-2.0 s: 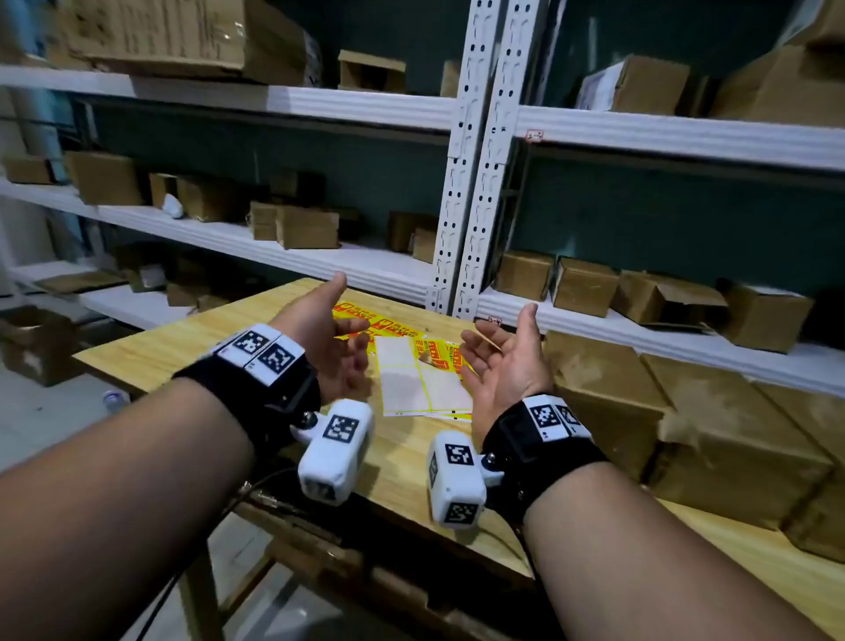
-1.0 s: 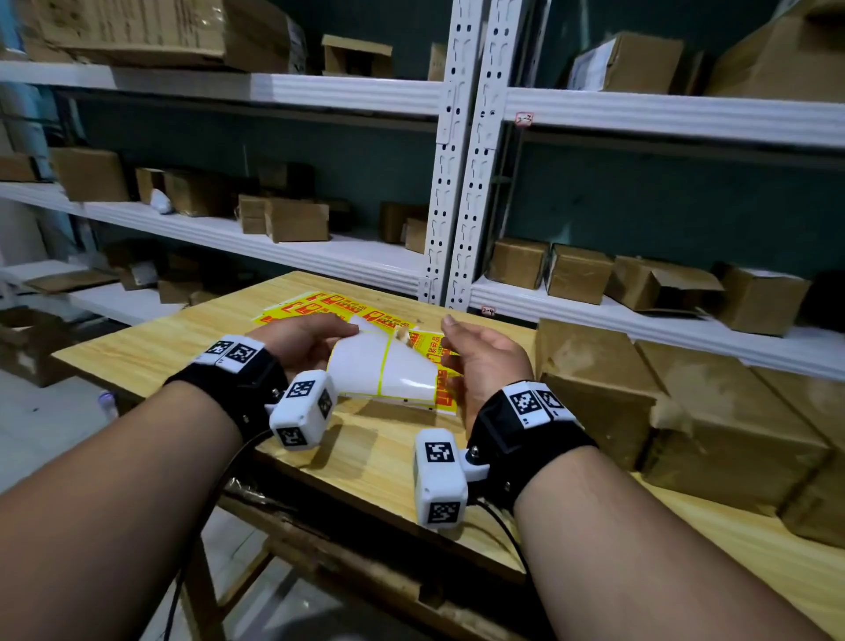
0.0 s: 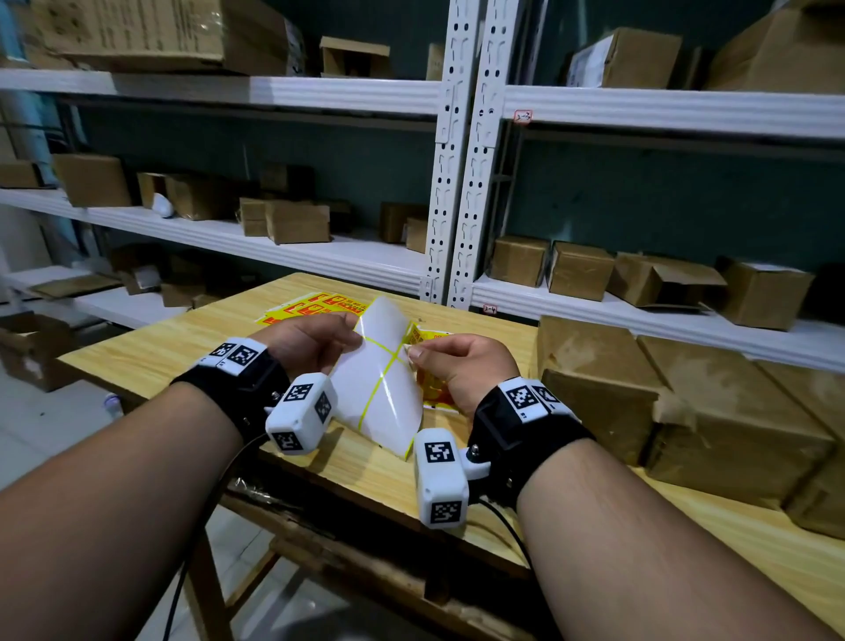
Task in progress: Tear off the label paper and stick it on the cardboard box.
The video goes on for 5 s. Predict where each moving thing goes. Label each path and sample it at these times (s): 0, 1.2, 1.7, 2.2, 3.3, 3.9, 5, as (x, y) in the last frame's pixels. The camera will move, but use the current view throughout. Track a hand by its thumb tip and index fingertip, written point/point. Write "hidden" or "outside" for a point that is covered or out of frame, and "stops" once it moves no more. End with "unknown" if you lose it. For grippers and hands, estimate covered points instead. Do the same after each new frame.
white label backing sheet with yellow lines: (379, 374) (388, 357) (380, 364) (386, 372) hidden hidden hidden
yellow and red fragile label: (412, 344) (455, 309) (464, 321) (597, 338) (641, 369) (625, 315) (619, 330)
left hand: (359, 341)/(363, 336) (355, 347)/(364, 339) (354, 351)/(355, 353) (364, 349)/(353, 355) (621, 293)/(555, 337) (609, 308)/(578, 303) (588, 342)/(574, 328)
right hand: (408, 351)/(416, 355) (476, 317)/(466, 317) (496, 307)/(486, 311) (620, 340)/(616, 344) (624, 421)/(638, 431) (721, 372)/(699, 347) (611, 398)/(624, 342)

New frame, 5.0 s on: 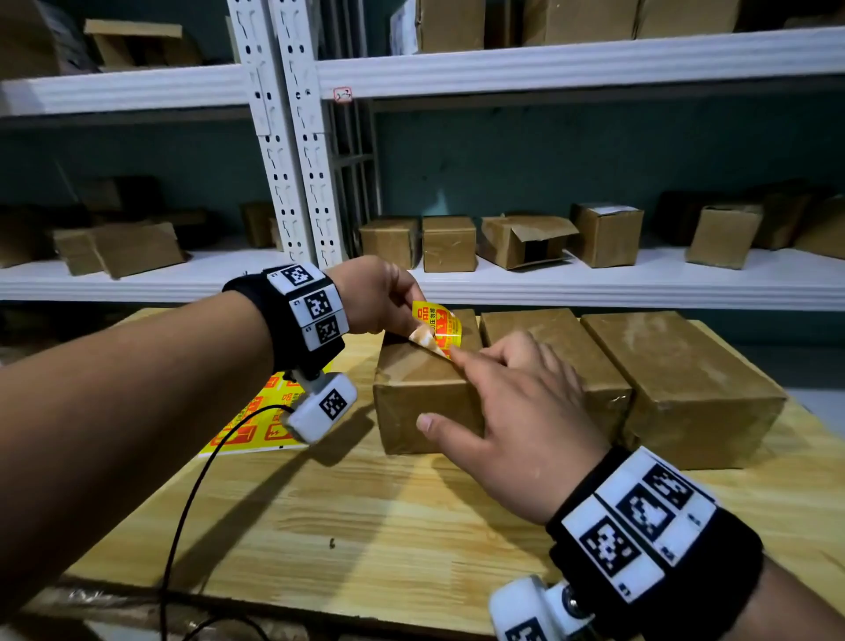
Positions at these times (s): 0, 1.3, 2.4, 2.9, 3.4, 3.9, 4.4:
yellow and red fragile label: (437, 328) (425, 341) (425, 346) (421, 344) (423, 344) (413, 286) (405, 286)
small taped cardboard box: (425, 383) (425, 383) (425, 383) (412, 393) (427, 391) (409, 322) (400, 313)
left hand: (431, 335)/(418, 322) (418, 320)/(396, 324) (421, 324)/(402, 338) (411, 307)/(397, 330) (428, 410)/(420, 355) (389, 313)/(405, 294) (365, 310)/(352, 263)
right hand: (423, 410)/(448, 336) (398, 435)/(412, 352) (392, 438)/(408, 350) (381, 443)/(404, 357) (490, 356)/(522, 279) (599, 334)/(601, 307) (602, 330)/(589, 316)

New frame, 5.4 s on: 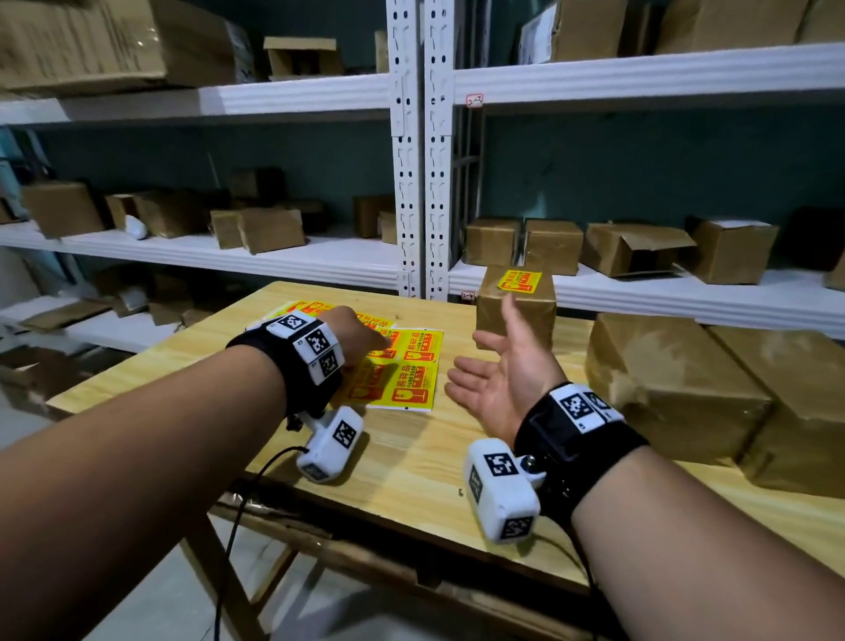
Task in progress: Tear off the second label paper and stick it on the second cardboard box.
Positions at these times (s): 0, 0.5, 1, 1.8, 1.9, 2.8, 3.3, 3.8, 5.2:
sheet of yellow fragile labels: (392, 370) (406, 363) (422, 376) (426, 389) (424, 391) (426, 406) (430, 406) (428, 405) (432, 391)
yellow and red fragile label: (417, 346) (432, 338) (458, 330) (452, 325) (453, 327) (455, 335) (455, 333) (455, 333) (509, 331)
left hand: (394, 340)/(362, 354) (394, 344)/(378, 354) (398, 339)/(408, 349) (405, 362)/(422, 362) (419, 363)/(433, 354) (419, 378)/(436, 363) (421, 378)/(438, 364) (417, 382)/(431, 365) (409, 368)/(407, 365)
right hand: (498, 298)/(465, 338) (510, 294)/(486, 332) (471, 323)/(466, 329) (448, 338)/(460, 344) (439, 348)/(448, 355) (427, 349)/(441, 367) (432, 354)/(434, 365) (428, 344)/(443, 360) (552, 307)/(532, 315)

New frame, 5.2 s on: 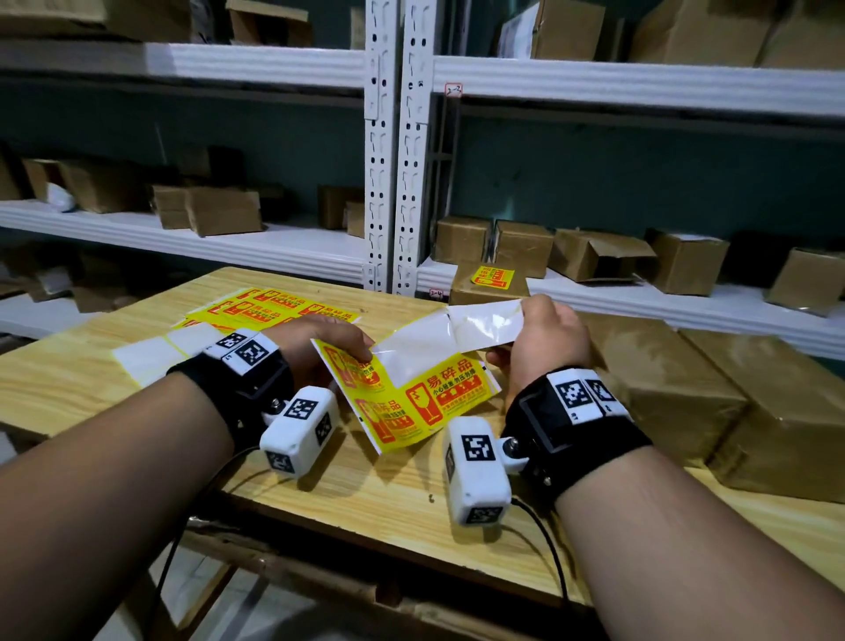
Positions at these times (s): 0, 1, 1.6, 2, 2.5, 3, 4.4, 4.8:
sheet of yellow fragile labels: (407, 382) (363, 416) (361, 420) (362, 426) (370, 431) (363, 385) (384, 395) (384, 395)
yellow and red fragile label: (485, 325) (454, 336) (448, 337) (430, 360) (456, 322) (505, 299) (490, 288) (498, 281)
left hand: (377, 361)/(375, 357) (330, 385)/(339, 382) (325, 385)/(335, 379) (328, 394)/(338, 383) (344, 409)/(343, 389) (328, 367)/(328, 364) (466, 327)/(438, 330) (399, 309)/(376, 304)
right hand: (531, 301)/(510, 308) (495, 317)/(494, 307) (490, 285)/(474, 323) (436, 324)/(470, 328) (468, 329)/(466, 339) (519, 300)/(506, 301) (501, 296)/(492, 302) (507, 285)/(507, 293)

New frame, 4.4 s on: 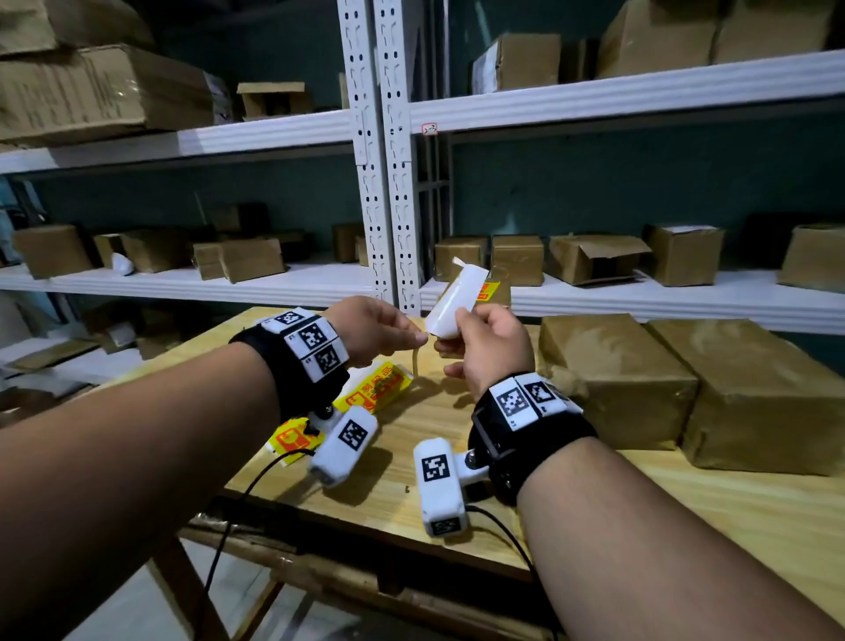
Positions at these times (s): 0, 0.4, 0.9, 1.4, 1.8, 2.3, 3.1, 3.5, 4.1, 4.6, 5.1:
yellow and red fragile label: (456, 301) (458, 295) (426, 300) (442, 327) (521, 315) (602, 308) (617, 337) (618, 339) (607, 334) stops
left hand: (435, 338)/(415, 342) (382, 328)/(360, 326) (354, 300)/(342, 317) (426, 301)/(404, 330) (493, 307)/(484, 302) (606, 313)/(574, 306) (601, 338)/(571, 307) (599, 331)/(594, 315) (597, 329)/(576, 313) (592, 309)/(561, 323) (620, 321)/(559, 317)
right hand: (466, 307)/(459, 313) (467, 297)/(466, 304) (437, 312)/(438, 317) (462, 335)/(455, 323) (648, 317)/(650, 286) (679, 356)/(678, 347) (669, 355)/(661, 347) (634, 358)/(628, 326) (592, 407)/(586, 343) (593, 399)/(586, 342) (595, 396)/(587, 343)

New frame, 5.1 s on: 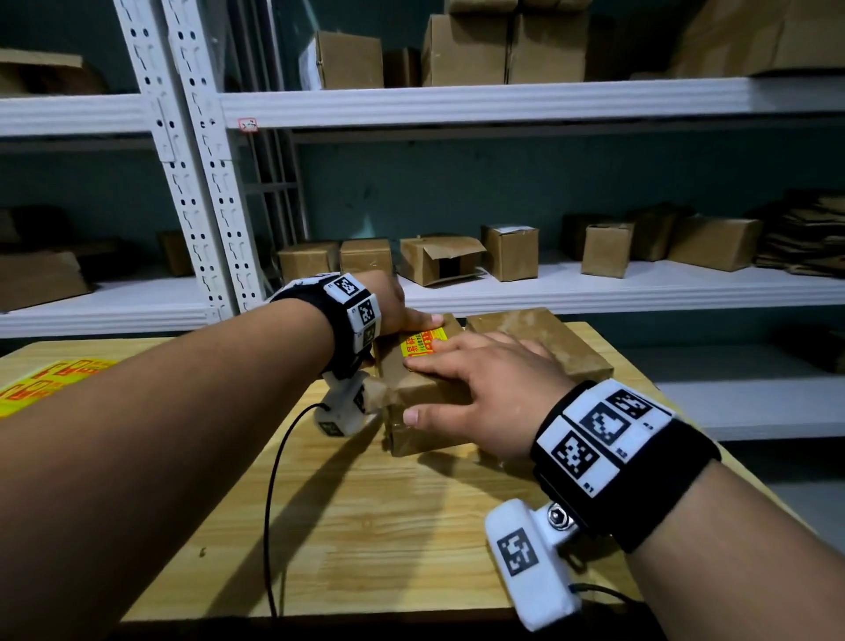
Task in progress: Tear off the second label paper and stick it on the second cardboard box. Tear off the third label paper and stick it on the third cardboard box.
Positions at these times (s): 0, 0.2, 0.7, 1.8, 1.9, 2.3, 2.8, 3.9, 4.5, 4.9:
sheet of yellow fragile labels: (60, 466) (60, 466) (60, 466) (60, 466) (60, 466) (60, 466) (60, 466) (60, 466) (60, 466) (152, 455)
yellow and red fragile label: (424, 342) (423, 341) (420, 345) (388, 311) (387, 306) (366, 299) (379, 297) stops
cardboard box with loose tape: (425, 389) (425, 389) (420, 388) (398, 346) (397, 340) (379, 330) (390, 318) stops
left hand: (444, 321)/(393, 322) (434, 312)/(391, 322) (378, 314)/(373, 315) (239, 351)/(273, 376) (243, 354)/(274, 378) (251, 358)/(271, 380) (247, 359)/(266, 380) (235, 360)/(222, 388) (161, 380)/(119, 386) (184, 427)/(145, 436)
right hand: (400, 405)/(402, 349) (403, 405)/(403, 347) (399, 408)/(412, 360) (372, 360)/(395, 320) (375, 356)/(396, 313) (349, 347)/(371, 303) (316, 367)/(337, 329) (340, 297)/(319, 337) (339, 306)/(324, 341) (341, 304)/(320, 344)

